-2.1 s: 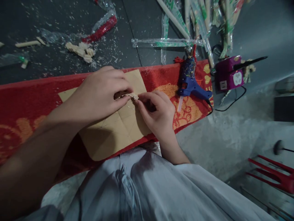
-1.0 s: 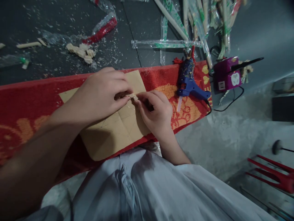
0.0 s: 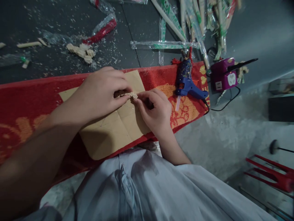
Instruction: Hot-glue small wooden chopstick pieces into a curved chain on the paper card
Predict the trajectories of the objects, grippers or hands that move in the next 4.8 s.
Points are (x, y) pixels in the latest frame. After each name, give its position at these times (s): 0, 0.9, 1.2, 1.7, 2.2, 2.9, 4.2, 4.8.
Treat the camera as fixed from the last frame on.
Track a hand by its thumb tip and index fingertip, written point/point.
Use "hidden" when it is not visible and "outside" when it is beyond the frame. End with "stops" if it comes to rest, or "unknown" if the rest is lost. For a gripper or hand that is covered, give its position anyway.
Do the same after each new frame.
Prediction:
curved chain of wooden pieces: (123, 95) (124, 96) (124, 96) (124, 94) (116, 97) (128, 94) (111, 100) (111, 100)

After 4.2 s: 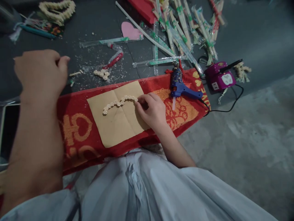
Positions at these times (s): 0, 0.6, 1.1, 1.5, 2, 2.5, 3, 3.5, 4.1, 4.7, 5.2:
curved chain of wooden pieces: (120, 103) (120, 103) (120, 103) (120, 105) (119, 102) (117, 98) (118, 118) (118, 118) (121, 112) (121, 103) (122, 105)
right hand: (137, 101)/(136, 102) (137, 103)/(137, 102) (137, 103)/(136, 102) (136, 103)/(135, 100) (137, 101)/(134, 99) (137, 97)/(135, 95) (134, 113)/(132, 110) (133, 89)/(127, 87) (135, 99)/(133, 98) (136, 101)/(136, 100) (136, 102)/(136, 100)

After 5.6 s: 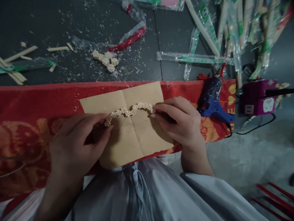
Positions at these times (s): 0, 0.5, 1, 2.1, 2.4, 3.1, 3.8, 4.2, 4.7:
right hand: (152, 113)/(150, 111) (151, 113)/(148, 109) (150, 115)/(149, 109) (150, 116)/(151, 111) (150, 116)/(151, 112) (149, 118)/(150, 105) (138, 126)/(134, 107) (137, 127)/(133, 107) (149, 121)/(143, 109)

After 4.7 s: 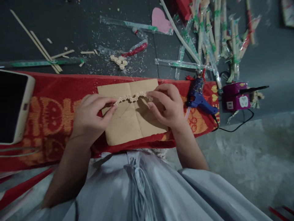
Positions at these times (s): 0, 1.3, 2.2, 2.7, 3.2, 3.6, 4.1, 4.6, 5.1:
small wooden flower cluster: hidden hidden hidden hidden hidden (102, 14) (84, 60) (99, 77) (94, 71)
left hand: (115, 104)/(116, 103) (101, 95)/(102, 97) (103, 96)/(106, 93) (120, 60)/(123, 61) (120, 61)/(122, 63) (103, 14)/(101, 22) (91, 63)/(83, 56) (100, 84)/(89, 69) (97, 75)/(94, 67)
right hand: (148, 103)/(144, 96) (162, 94)/(160, 102) (161, 94)/(158, 101) (158, 94)/(155, 101) (158, 94)/(155, 100) (159, 94)/(156, 100) (131, 86)/(130, 91) (105, 77)/(93, 80) (100, 71)/(100, 73)

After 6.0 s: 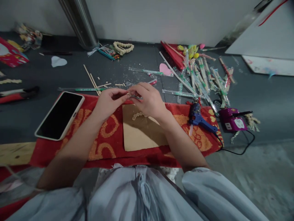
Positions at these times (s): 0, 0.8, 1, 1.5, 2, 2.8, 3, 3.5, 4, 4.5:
small wooden flower cluster: (129, 94) (127, 94) (125, 93) (126, 94) (127, 97) (129, 98) (129, 97) (128, 109) (131, 123) (133, 123)
left hand: (131, 96)/(130, 95) (126, 95)/(128, 95) (124, 95)/(126, 92) (125, 96)/(127, 94) (125, 98)/(127, 96) (126, 100)/(129, 98) (127, 100)/(129, 97) (124, 112)/(126, 110) (130, 127)/(129, 124) (133, 125)/(130, 124)
right hand: (134, 95)/(127, 93) (135, 94)/(132, 100) (145, 89)/(141, 93) (136, 94)/(132, 95) (132, 97)/(128, 99) (133, 93)/(133, 97) (140, 90)/(138, 94) (145, 95)/(144, 97) (158, 123)/(157, 125) (158, 127)/(157, 129)

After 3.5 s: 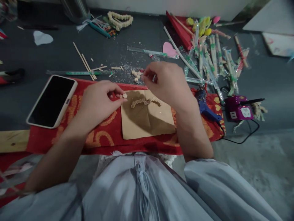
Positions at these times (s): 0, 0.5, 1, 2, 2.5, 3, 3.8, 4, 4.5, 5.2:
curved chain of wooden pieces: (147, 103) (147, 103) (147, 103) (147, 103) (134, 105) (134, 107) (134, 107) (134, 107) (135, 103) (136, 103)
small wooden flower cluster: (125, 95) (130, 111) (132, 111) (130, 113) (130, 113) (131, 113) (132, 111) stops
left hand: (121, 99)/(123, 97) (128, 115)/(128, 112) (131, 113)/(128, 112) (129, 114)/(127, 115) (128, 115)/(128, 117) (130, 115)/(129, 115) (130, 112)/(129, 112) stops
right hand: (144, 78)/(143, 81) (158, 111)/(157, 113) (158, 115)/(157, 118) (156, 114)/(155, 119) (140, 102)/(132, 105) (137, 102)/(133, 108) (136, 102)/(133, 106) (136, 103)/(133, 105) (142, 103)/(135, 107) (142, 103)/(136, 108)

